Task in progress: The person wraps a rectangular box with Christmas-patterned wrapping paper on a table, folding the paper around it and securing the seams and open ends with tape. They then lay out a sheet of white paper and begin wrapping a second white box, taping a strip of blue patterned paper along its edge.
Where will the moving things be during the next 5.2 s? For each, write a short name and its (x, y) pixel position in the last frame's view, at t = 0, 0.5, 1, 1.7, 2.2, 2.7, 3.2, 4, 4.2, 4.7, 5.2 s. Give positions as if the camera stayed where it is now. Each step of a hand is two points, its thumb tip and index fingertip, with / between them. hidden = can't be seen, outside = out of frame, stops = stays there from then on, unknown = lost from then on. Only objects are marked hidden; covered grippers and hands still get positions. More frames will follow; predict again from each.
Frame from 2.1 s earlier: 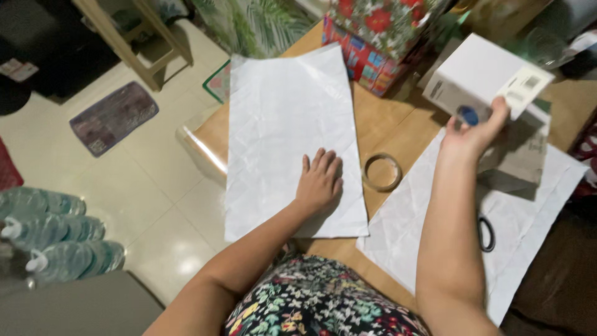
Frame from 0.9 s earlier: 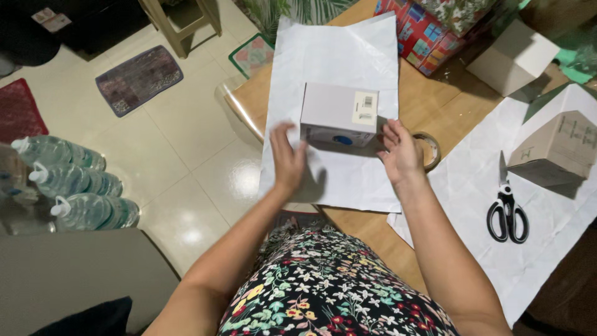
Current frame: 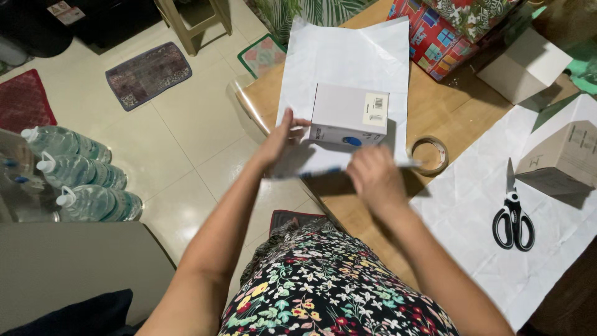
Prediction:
blue patterned wrapping paper with white back: (343, 112) (348, 89) (347, 90) (342, 89) (338, 95) (341, 99) stops
roll of clear tape: (427, 155) (427, 155) (427, 155) (426, 155) (453, 129) (395, 131) (394, 137) (397, 156) (403, 171) (405, 165) (391, 155)
black-handled scissors: (512, 208) (512, 208) (512, 208) (512, 208) (512, 208) (512, 208) (512, 208) (512, 208) (512, 208) (500, 186) (480, 178)
left hand: (288, 111)/(308, 123) (333, 115)/(320, 75) (347, 123)/(335, 91) (375, 132)/(385, 111) (382, 128)/(387, 111) (393, 149)/(387, 103) (388, 156)/(388, 113) (420, 161)/(436, 134) (425, 156)/(439, 138) (424, 150)/(438, 130) (410, 139)/(423, 119)
right hand: (349, 171)/(354, 167) (362, 111)/(365, 107) (387, 131)/(398, 102) (438, 151)/(460, 146) (472, 129)/(493, 120) (421, 128)/(430, 113) (412, 129)/(415, 113) (449, 138)/(469, 118) (494, 157)/(513, 140) (493, 198)/(516, 179) (476, 200)/(465, 165)

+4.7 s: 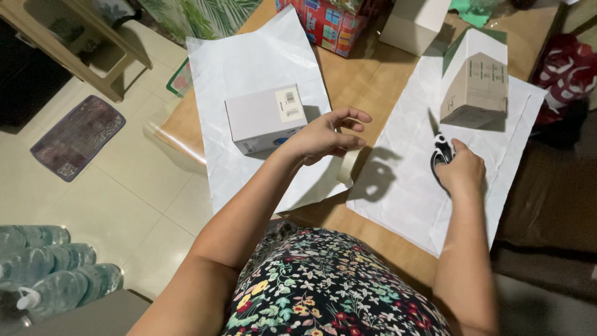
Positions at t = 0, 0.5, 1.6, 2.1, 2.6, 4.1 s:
roll of clear tape: (349, 163) (331, 160) (379, 127) (364, 115) (352, 143) (352, 143)
black-handled scissors: (442, 151) (412, 159) (437, 124) (432, 161) stops
left hand: (360, 145)/(368, 121) (345, 139)/(351, 116) (380, 131)/(413, 103) (386, 134)/(401, 121) (339, 136)/(355, 122) (267, 159)/(261, 151)
right hand: (441, 163)/(454, 139) (420, 176)/(402, 146) (431, 140)/(451, 125) (422, 131)/(433, 114) (363, 127)/(367, 121) (345, 152)/(362, 91)

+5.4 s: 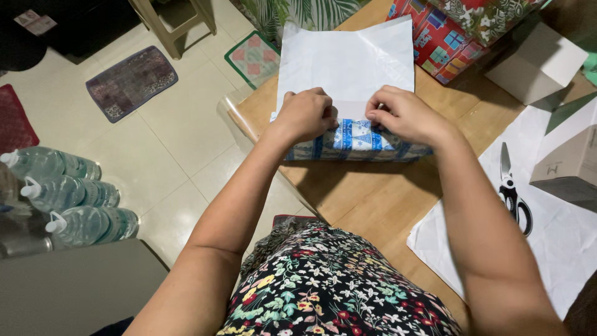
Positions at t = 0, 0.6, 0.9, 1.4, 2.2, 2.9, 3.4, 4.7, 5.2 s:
white box with barcode label: (352, 111) (352, 111) (352, 111) (352, 111) (352, 111) (352, 111) (355, 113) (341, 83) (360, 90)
blue patterned wrapping paper with white back: (347, 101) (347, 99) (348, 99) (346, 99) (346, 98) (348, 96) (341, 98) (342, 115) (353, 120)
left hand: (333, 125)/(328, 121) (335, 123)/(327, 119) (333, 121)/(326, 119) (334, 121)/(326, 118) (334, 121)/(327, 118) (336, 121)/(329, 100) (334, 130)/(328, 103) (354, 195)/(355, 163) (307, 182)/(326, 170)
right hand: (372, 115)/(373, 114) (362, 116)/(363, 115) (362, 117)/(363, 116) (358, 117)/(359, 116) (353, 120)/(359, 113) (359, 98)/(363, 69) (354, 153)/(372, 127) (364, 89)/(337, 59) (373, 212)/(372, 191)

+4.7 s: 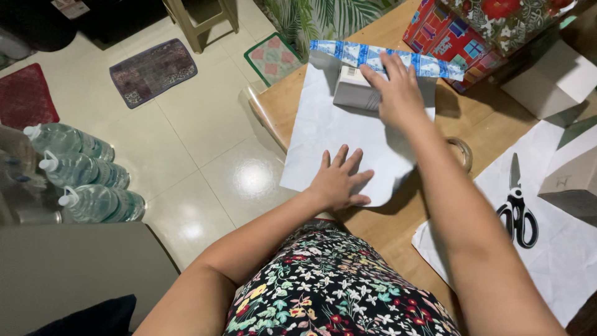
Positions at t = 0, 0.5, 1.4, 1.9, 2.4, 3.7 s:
white box with barcode label: (366, 91) (385, 99) stops
blue patterned wrapping paper with white back: (362, 121) (373, 128) (373, 128) (375, 130) (371, 129) (376, 131)
left hand: (368, 202)/(372, 171) (322, 186)/(342, 176) (313, 182)/(300, 179) (390, 253)/(402, 211) (387, 255)/(386, 200) (304, 178)/(299, 185)
right hand: (387, 97)/(362, 66) (387, 221)/(387, 200) (403, 194)/(412, 195) (403, 199)/(414, 197) (419, 201)/(428, 196) (337, 232)/(356, 192)

